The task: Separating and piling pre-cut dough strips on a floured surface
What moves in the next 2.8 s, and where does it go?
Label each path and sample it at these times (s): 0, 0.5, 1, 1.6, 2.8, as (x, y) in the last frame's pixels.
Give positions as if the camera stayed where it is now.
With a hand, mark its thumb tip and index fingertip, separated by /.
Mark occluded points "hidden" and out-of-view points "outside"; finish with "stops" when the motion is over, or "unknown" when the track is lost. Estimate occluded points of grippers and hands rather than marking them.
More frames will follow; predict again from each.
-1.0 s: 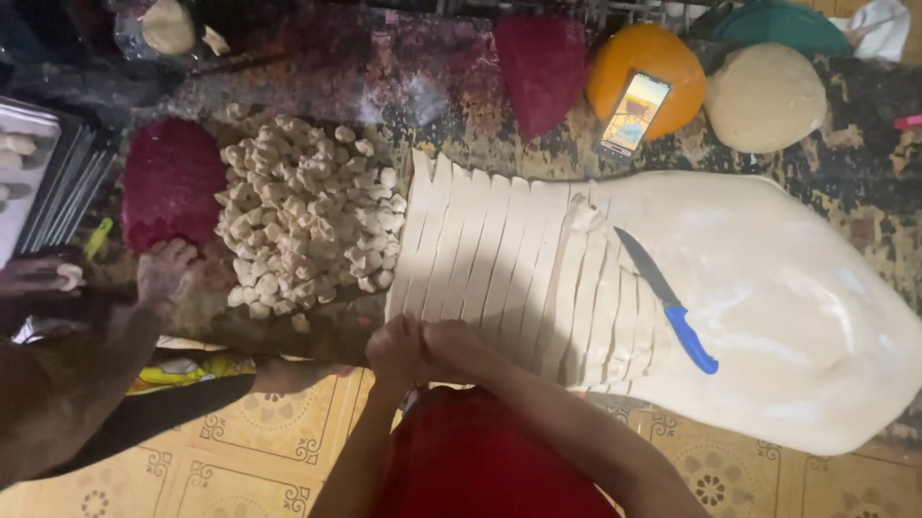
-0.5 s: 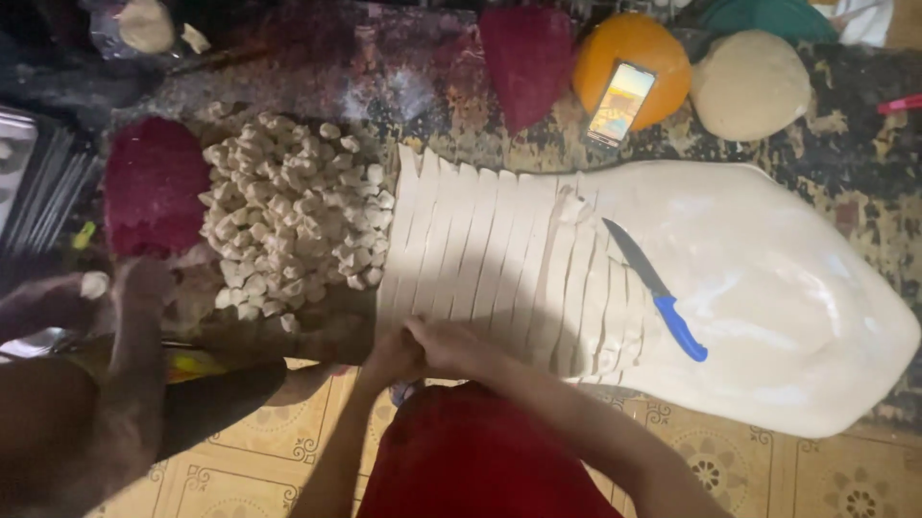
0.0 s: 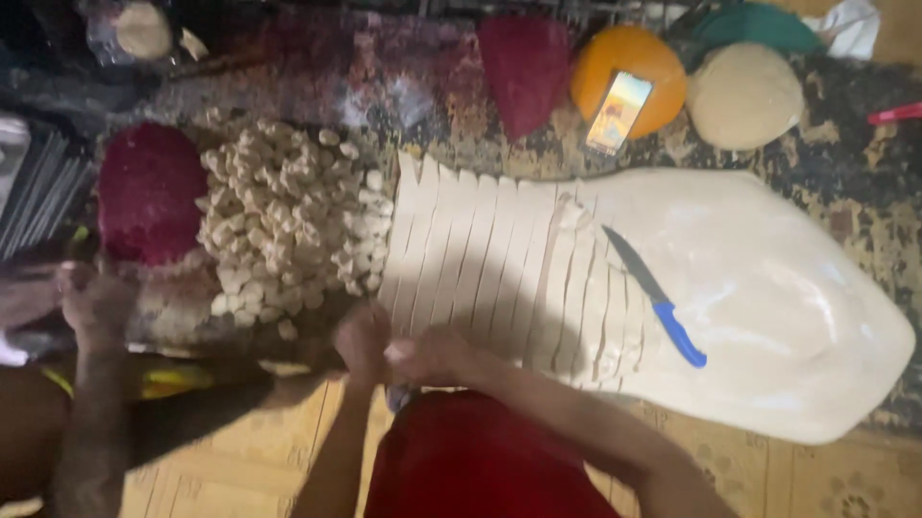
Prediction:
short dough strip: (399, 350) (411, 325) (373, 349) (434, 329) hidden
left hand: (371, 299)/(367, 316) (410, 318)/(411, 328) (350, 258)/(319, 251) (435, 325)/(430, 335) (512, 322)/(507, 330)
right hand: (398, 356)/(399, 347) (423, 350)/(408, 315) (379, 374)/(378, 355) (452, 345)/(445, 328) (544, 306)/(549, 292)

